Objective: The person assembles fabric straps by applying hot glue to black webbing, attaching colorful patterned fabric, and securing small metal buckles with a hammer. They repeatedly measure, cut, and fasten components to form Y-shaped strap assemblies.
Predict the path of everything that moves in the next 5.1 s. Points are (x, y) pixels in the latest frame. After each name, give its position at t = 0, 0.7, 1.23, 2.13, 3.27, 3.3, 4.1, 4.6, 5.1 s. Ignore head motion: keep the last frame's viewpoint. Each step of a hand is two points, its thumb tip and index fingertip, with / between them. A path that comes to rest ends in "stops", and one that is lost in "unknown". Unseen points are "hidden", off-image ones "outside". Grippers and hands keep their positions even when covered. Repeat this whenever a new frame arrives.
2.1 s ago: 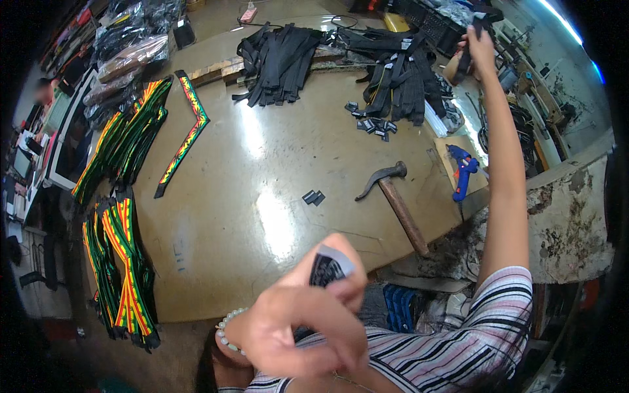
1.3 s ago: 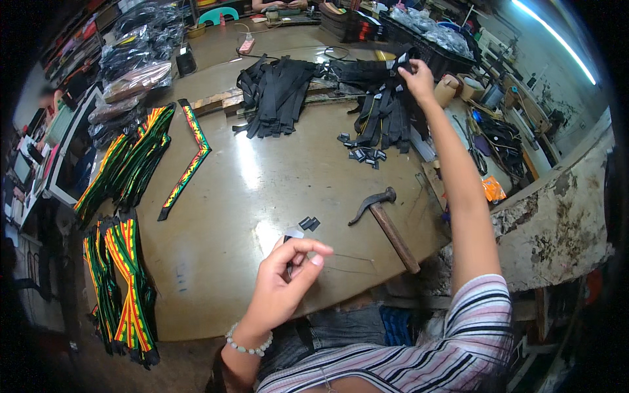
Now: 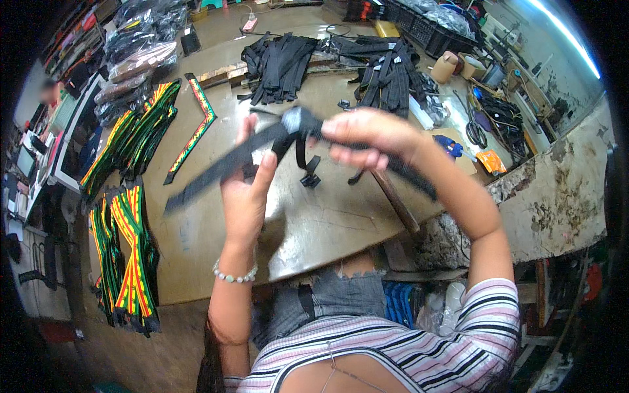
blue hot glue gun: (449, 146) (449, 146) (449, 146) (449, 146) (449, 146) (449, 146) (308, 179) (296, 176) (395, 115)
narrow black webbing strip: hidden hidden (292, 83) (252, 131) (268, 198) (270, 199) (273, 203) (274, 203) (270, 207)
small black-and-white printed label: (250, 169) (256, 208) (258, 208) hidden (267, 270) (271, 271) (270, 268) (270, 266) (246, 256)
black Y-shaped strap assembly: (297, 123) (401, 57) hidden hidden hidden hidden hidden hidden hidden
left hand: (271, 150)/(247, 121) (269, 193)/(273, 186) (270, 195)/(277, 186) (240, 176)/(255, 186) (280, 269)/(278, 256) (283, 272)/(279, 258) (289, 280)/(282, 265) (288, 280)/(283, 266) (276, 276)/(256, 233)
right hand: (326, 127)/(310, 145) (407, 50)/(417, 43) (275, 76)/(287, 78) (254, 160)/(258, 163) (383, 128)/(391, 124) (425, 134)/(436, 138) (305, 194)/(309, 166) (294, 189)/(299, 161) (391, 132)/(400, 113)

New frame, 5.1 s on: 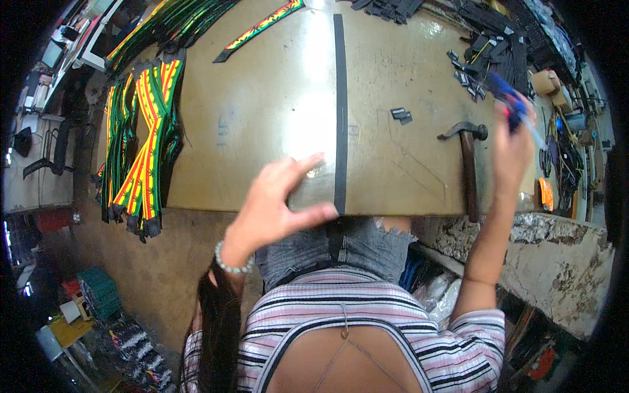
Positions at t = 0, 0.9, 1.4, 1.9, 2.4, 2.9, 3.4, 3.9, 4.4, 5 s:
blue hot glue gun: (509, 100) (532, 168) (532, 168) (532, 168) (532, 168) (532, 168) (492, 108) (393, 96) (393, 108) (527, 128)
V-shaped leaf-patterned strap: (293, 6) (308, 94) (345, 100) (345, 121) (341, 122) (343, 122) (342, 122) (341, 121) (342, 121) (342, 126)
narrow black webbing strip: (341, 113) (341, 113) (343, 126) (342, 108) stops
small black-and-white printed label: (299, 174) (248, 129) (313, 210) (313, 213) (312, 185) (310, 154) (308, 124) (308, 122) (309, 121) (307, 127)
left hand: (328, 211)/(323, 151) (313, 135)/(281, 127) (336, 219)/(336, 204) (336, 219)/(336, 206) (342, 211)/(330, 205) (326, 140)/(332, 125) (328, 136)/(326, 121) (326, 138)/(324, 123) (329, 134)/(327, 119) (328, 140)/(325, 125)
right hand: (498, 113)/(513, 102) (316, 37)/(299, 33) (352, 106)/(353, 95) (352, 128)/(355, 117) (355, 132)/(352, 115) (530, 164)/(538, 175) (486, 122)/(494, 105) (388, 106)/(404, 83) (387, 121)/(406, 96) (516, 131)/(522, 133)

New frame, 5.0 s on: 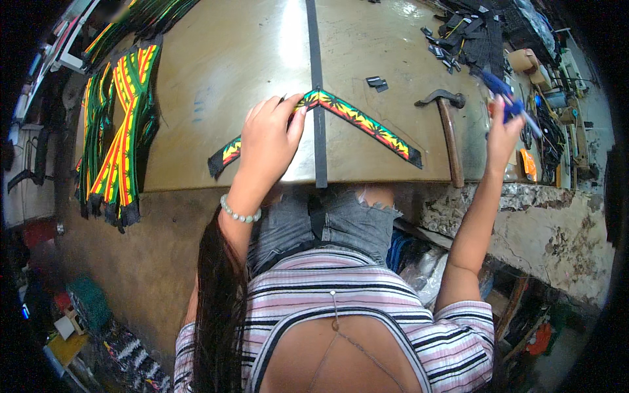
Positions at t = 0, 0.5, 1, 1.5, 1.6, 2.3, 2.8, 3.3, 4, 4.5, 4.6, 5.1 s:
blue hot glue gun: (505, 96) (513, 139) stops
wooden-handled hammer: (450, 133) (450, 133) (450, 133) (450, 133) (450, 133) (450, 133) (450, 133) (450, 133) (450, 133) (450, 121) (454, 116) (364, 116)
V-shaped leaf-patterned strap: (317, 97) (316, 99) (316, 99) (316, 101) (313, 103) (315, 102) (314, 105) (315, 103) (314, 103) (317, 105) (324, 110) (322, 118)
small black-and-white printed label: (283, 98) (240, 108) (184, 125) (280, 75) (276, 77) (280, 85) (283, 89) (284, 90) (282, 95) (280, 104) (280, 105) (278, 114)
small folded black tag: (374, 82) (374, 82) (370, 68) (325, 91) (318, 97) (316, 102) hidden hidden hidden (312, 104) (318, 109) (323, 118)
left hand: (304, 111)/(301, 96) outside (203, 137)/(207, 116) (317, 92)/(313, 94) (310, 93)/(306, 99) (308, 102)/(303, 98) (308, 106)/(305, 96) (309, 104)/(304, 94) (306, 111)/(304, 96) (298, 117)/(294, 109) (303, 122)/(299, 113) (302, 127)/(298, 117)
right hand: (494, 99)/(500, 102) (387, 91)/(386, 75) (370, 68)/(368, 61) (331, 90)/(328, 83) (333, 88)/(329, 82) (320, 192)/(315, 163) (330, 96)/(333, 90) (318, 85)/(326, 86) (334, 135)/(323, 112) (440, 116)/(455, 117) (452, 111)/(459, 120) (345, 130)/(357, 122)

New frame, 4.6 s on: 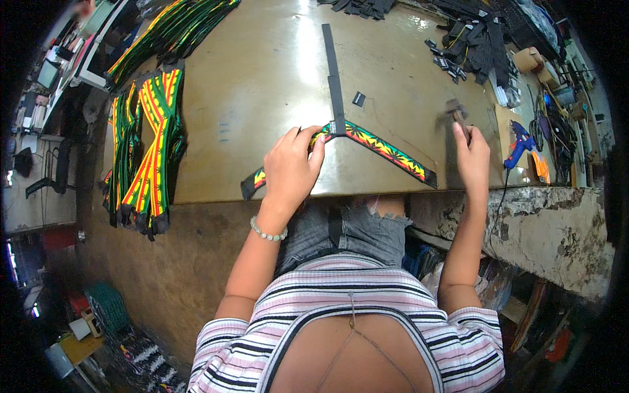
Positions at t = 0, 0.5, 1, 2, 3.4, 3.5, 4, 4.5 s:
blue hot glue gun: (520, 142) (520, 142) (520, 142) (520, 142) (524, 137) (529, 130) (374, 111) (366, 133)
wooden-handled hammer: (460, 126) (373, 133) (445, 108) (454, 128) stops
V-shaped leaf-patterned strap: (338, 128) (336, 136) (326, 112) (324, 130) (327, 136) stops
narrow black webbing strip: (336, 100) (337, 98) (329, 86) (324, 138) (325, 158) (325, 158) (328, 161) (329, 165)
small black-and-white printed label: (297, 126) (296, 134) (274, 129) (287, 126) (276, 129) (279, 131) (290, 139) (292, 139)
left hand: (320, 141)/(316, 132) (318, 145)/(315, 136) (300, 135)/(298, 142) (314, 135)/(306, 126) (305, 140)/(301, 120) (309, 146)/(309, 130) (314, 149)/(313, 140) (313, 150)/(312, 143)
right hand: (458, 121)/(466, 129) (356, 147)/(367, 139) (433, 112)/(442, 96) (339, 133)/(320, 104) (514, 134)/(525, 139) (517, 125)/(527, 132) (370, 125)/(383, 109) (367, 146)/(384, 120)

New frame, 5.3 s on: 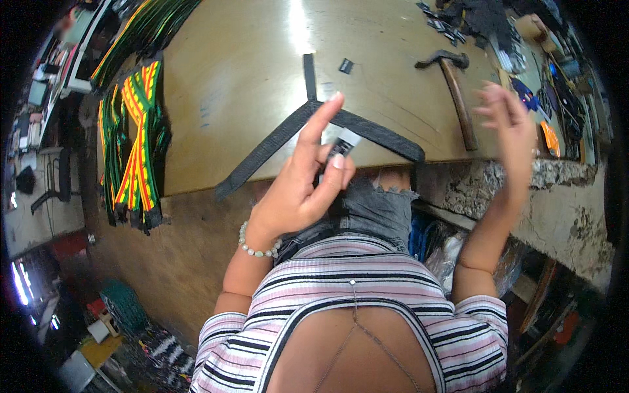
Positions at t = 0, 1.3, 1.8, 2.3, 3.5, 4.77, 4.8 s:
small black-and-white printed label: (343, 144) (347, 150) (353, 154) (348, 156) (318, 110) (328, 112) (328, 112)
left hand: (338, 162)/(326, 99) (338, 161)/(338, 141) (343, 156)/(348, 159) (342, 162)/(340, 160) (300, 124)/(293, 107) (313, 116)/(308, 107) (315, 116)/(310, 106)
right hand: (489, 99)/(482, 91) (357, 165)/(351, 143) (372, 165)/(363, 149) (355, 156)/(349, 151) (321, 114)/(337, 115) (317, 57)/(314, 53) (319, 49)/(316, 44)

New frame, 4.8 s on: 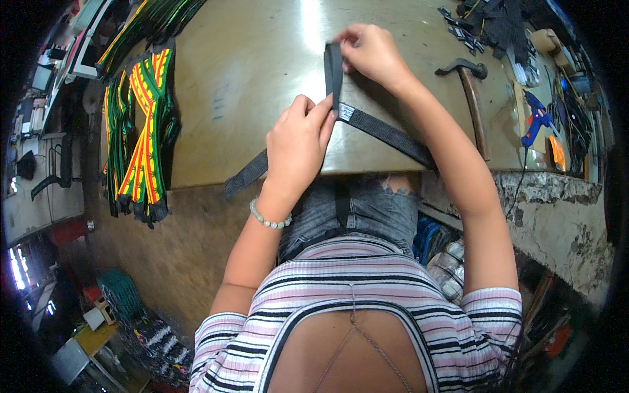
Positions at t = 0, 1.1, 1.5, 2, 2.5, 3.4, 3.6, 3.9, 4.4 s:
wooden-handled hammer: (473, 102) (391, 112) (464, 112) stops
V-shaped leaf-patterned strap: (335, 110) (333, 116) (336, 120) outside (503, 9) outside (487, 1) hidden hidden
narrow black webbing strip: (333, 74) (333, 73) (343, 70) outside hidden hidden hidden hidden hidden
small black-and-white printed label: (346, 112) (340, 117) (333, 123) outside (497, 5) outside outside hidden hidden
bundle of black strap assemblies: (499, 24) (499, 24) (499, 24) (499, 24) (499, 24) (498, 4) (495, 6) (501, 2) outside
left hand: (333, 116)/(328, 105) (341, 117)/(308, 105) (321, 119)/(316, 116) (306, 157)/(312, 145) (308, 163)/(316, 155) outside (487, 1)/outside outside/(471, 5) outside
right hand: (340, 47)/(336, 41) (394, 127)/(404, 130) (419, 122)/(429, 107) outside (488, 9)/(514, 20) (487, 2)/(497, 25) outside/(480, 20) outside outside

